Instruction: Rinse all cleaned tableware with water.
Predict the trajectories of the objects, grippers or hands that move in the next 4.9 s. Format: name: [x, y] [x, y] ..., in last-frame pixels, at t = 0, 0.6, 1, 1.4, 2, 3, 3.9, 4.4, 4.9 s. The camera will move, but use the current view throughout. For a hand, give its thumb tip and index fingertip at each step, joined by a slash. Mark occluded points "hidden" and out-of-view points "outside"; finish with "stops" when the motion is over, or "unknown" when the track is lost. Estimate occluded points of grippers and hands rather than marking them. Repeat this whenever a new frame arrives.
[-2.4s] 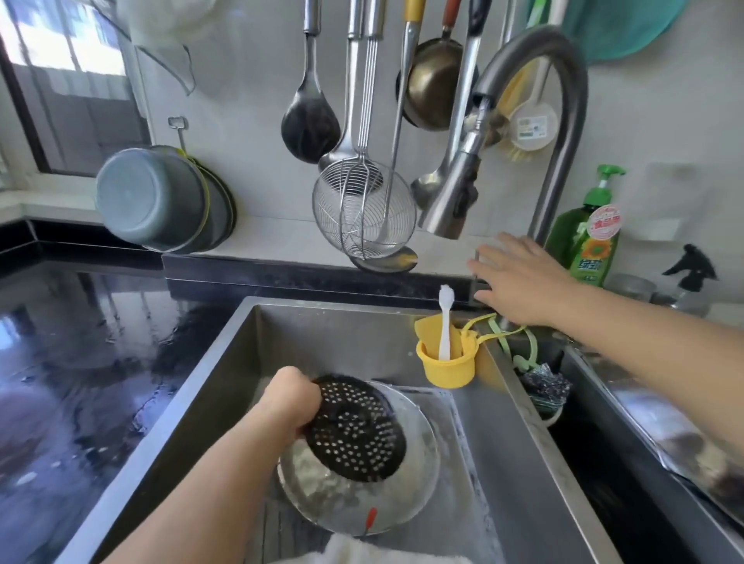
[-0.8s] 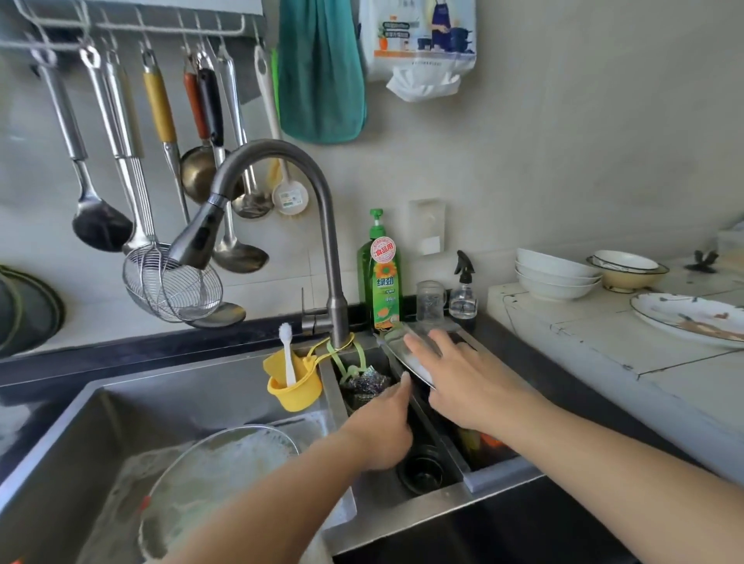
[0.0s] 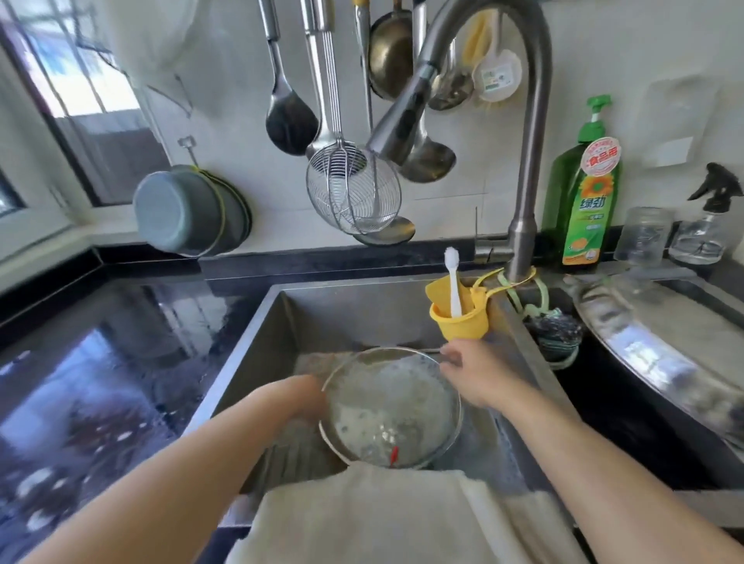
round stainless steel basin: [391, 407] [391, 407] [396, 406] [399, 398] [438, 357] [358, 348] [364, 353] [351, 358] [371, 354]
pull-out faucet spray head: [400, 120] [400, 120] [400, 120] [400, 120] [400, 120] [400, 120] [372, 209] [403, 217] [377, 240]
left hand: [314, 408]/[313, 402] [317, 452]/[302, 455] [359, 443]/[342, 440] [335, 423]/[342, 423] [416, 333]/[405, 323] [339, 298]/[352, 289] [316, 325]/[330, 317] [299, 325]/[306, 321] [324, 325]/[332, 318]
right hand: [441, 369]/[440, 363] [439, 393]/[436, 392] [442, 388]/[438, 386] [450, 375]/[447, 382] [469, 336]/[456, 329] [460, 212]/[468, 191] [361, 187]/[381, 181] [392, 199]/[413, 188] [365, 224]/[377, 208]

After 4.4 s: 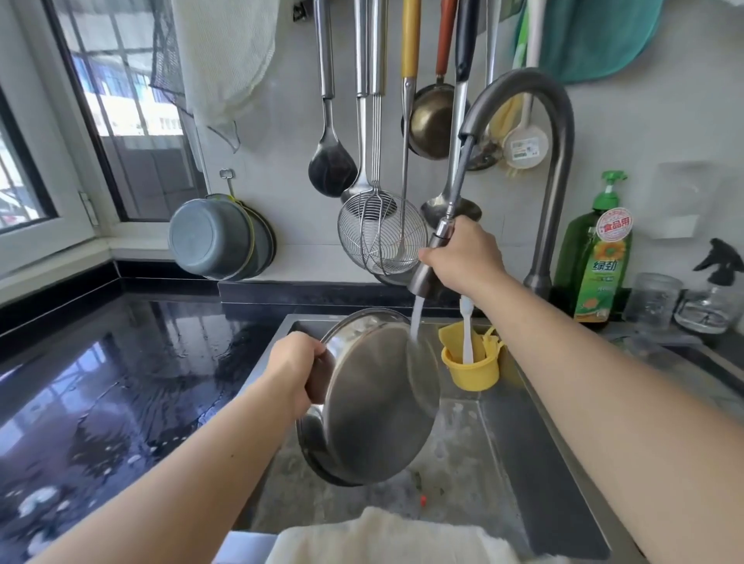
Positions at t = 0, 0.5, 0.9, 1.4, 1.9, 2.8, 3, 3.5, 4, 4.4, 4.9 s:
round stainless steel basin: [370, 398] [389, 395] [375, 396] [384, 400] [390, 411] [374, 417] [377, 401] [385, 396] [373, 398] [414, 373] [345, 358]
wire steamer rack with red-tipped legs: hidden hidden hidden hidden hidden [325, 455] [332, 437] hidden hidden hidden hidden
pull-out faucet spray head: [430, 265] [405, 285] [442, 285] [456, 305] [391, 286] [472, 308] [434, 307] [389, 275] [457, 305] [464, 200] [464, 200]
left hand: [318, 359]/[327, 356] [343, 361]/[352, 356] [373, 370]/[368, 356] [304, 429]/[322, 426] [310, 412]/[305, 418] [300, 386]/[299, 395] [299, 381]/[299, 387] [299, 388]/[307, 386] [309, 380]/[304, 385] [359, 335]/[380, 314] [361, 316]/[343, 298]
right hand: [420, 247]/[440, 239] [395, 269]/[406, 255] [430, 277]/[443, 258] [446, 291]/[449, 280] [389, 270]/[394, 258] [457, 298]/[467, 277] [425, 292]/[429, 282] [387, 258]/[407, 249] [439, 295]/[450, 277] [484, 287]/[463, 268] [494, 295]/[496, 276]

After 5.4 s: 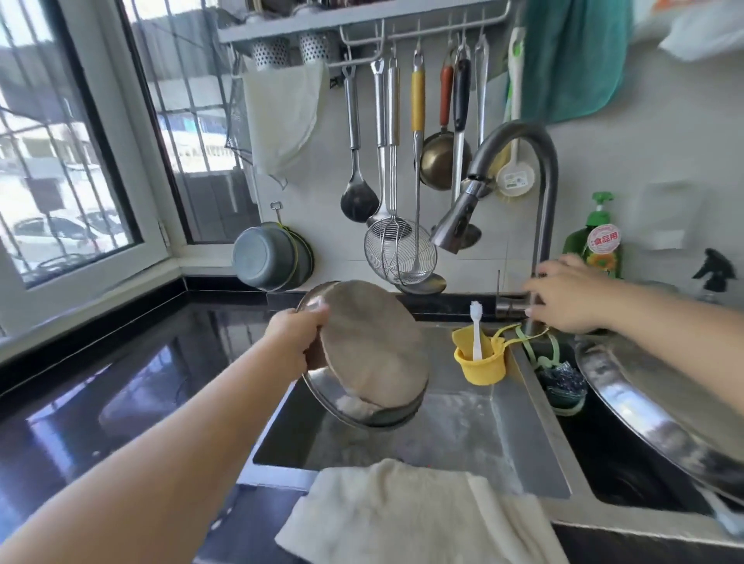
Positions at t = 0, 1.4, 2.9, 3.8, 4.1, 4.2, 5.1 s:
round stainless steel basin: [363, 355] [685, 415] [637, 387] stops
wire steamer rack with red-tipped legs: hidden hidden hidden hidden [376, 393] [376, 385] [415, 397]
left hand: [335, 311]/[328, 322] [632, 366]/[579, 361] [347, 477]/[341, 466] [349, 456]/[367, 439] [358, 372]/[362, 380] [354, 363]/[360, 375] [365, 373]/[376, 376]
right hand: [522, 304]/[519, 284] outside [459, 408]/[451, 414] [458, 409]/[451, 413] [464, 404]/[460, 413] [466, 400]/[463, 411] [492, 317]/[495, 313]

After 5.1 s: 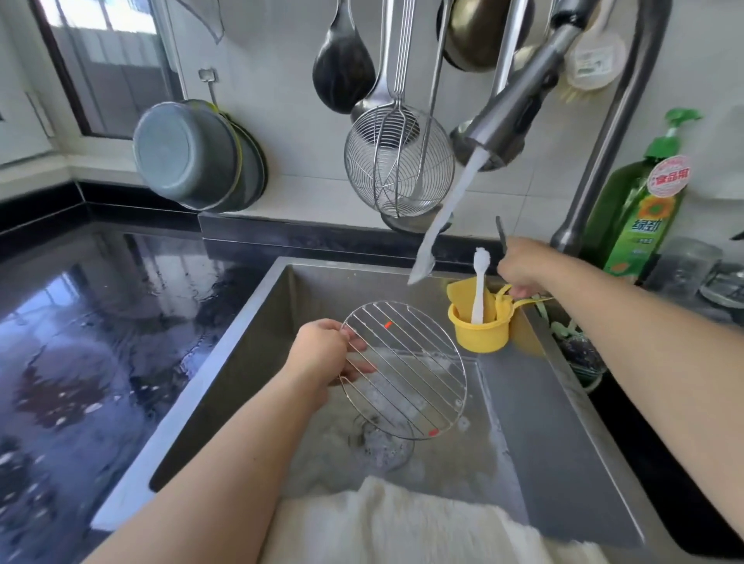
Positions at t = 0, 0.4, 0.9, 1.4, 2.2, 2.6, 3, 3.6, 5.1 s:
wire steamer rack with red-tipped legs: [402, 370] [407, 372] [408, 358] [413, 373] [400, 375] [394, 357] [394, 350] [407, 366] [365, 365]
pull-out faucet spray head: [511, 113] [519, 103] [466, 244] [405, 259] [418, 257] [467, 274] [473, 283] [449, 257] [438, 279]
left hand: [337, 335]/[351, 340] [347, 356]/[361, 346] [348, 349]/[358, 335] [354, 356]/[373, 331] [346, 348]/[371, 325] [339, 339]/[358, 314] [333, 343]/[348, 314] [348, 356]/[355, 329] [316, 336]/[343, 329]
right hand: [508, 270]/[509, 265] [539, 109]/[520, 112] [455, 241]/[462, 216] [379, 252]/[410, 236] [398, 251]/[427, 235] [442, 272]/[470, 252] [441, 283]/[469, 264] [427, 252]/[457, 236] [414, 283]/[428, 268]

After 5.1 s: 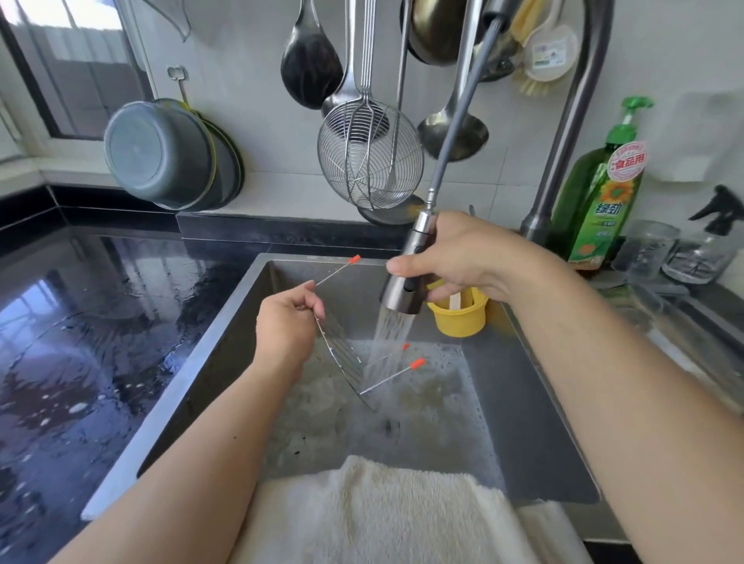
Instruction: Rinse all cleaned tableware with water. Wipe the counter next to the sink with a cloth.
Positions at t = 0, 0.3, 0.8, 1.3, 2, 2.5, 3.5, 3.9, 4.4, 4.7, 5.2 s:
wire steamer rack with red-tipped legs: [346, 355] [345, 381] [340, 380] [336, 369] [340, 371] [381, 365] [354, 354] [412, 301] [708, 313] outside outside
pull-out faucet spray head: [410, 267] [391, 241] [416, 252] [428, 271] [440, 269] [387, 252] [453, 85] stops
thin metal faucet lever: [474, 230] [474, 230] [474, 230] [474, 230] [474, 230] [474, 230] [491, 226] stops
left hand: [297, 329]/[323, 320] [312, 333]/[338, 343] [311, 329]/[337, 344] [303, 319]/[337, 325] [318, 312]/[334, 328] [340, 336]/[356, 329] [324, 324]/[338, 322] [386, 308]/[447, 294] [702, 346]/[741, 348] outside [397, 327]/[386, 322]
right hand: [387, 272]/[401, 257] [369, 237]/[398, 223] [390, 255]/[412, 237] [407, 281]/[420, 262] [415, 276]/[431, 254] [367, 256]/[385, 242] [488, 244]/[490, 235] [610, 269]/[599, 267] outside outside [603, 325]/[563, 307]

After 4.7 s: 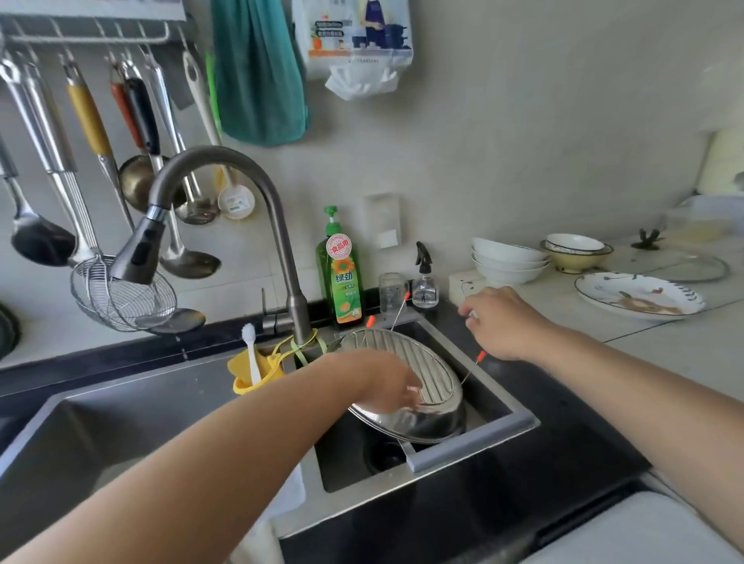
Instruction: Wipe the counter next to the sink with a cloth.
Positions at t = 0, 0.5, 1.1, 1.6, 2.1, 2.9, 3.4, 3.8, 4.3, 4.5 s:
off-white cleaning cloth: [256, 547] [256, 547] outside outside outside outside outside hidden outside [259, 550]
left hand: [416, 397]/[416, 385] [127, 432]/[133, 429] outside/[198, 526] outside unknown
right hand: [472, 313]/[461, 309] [239, 387]/[225, 381] outside/[247, 518] outside unknown

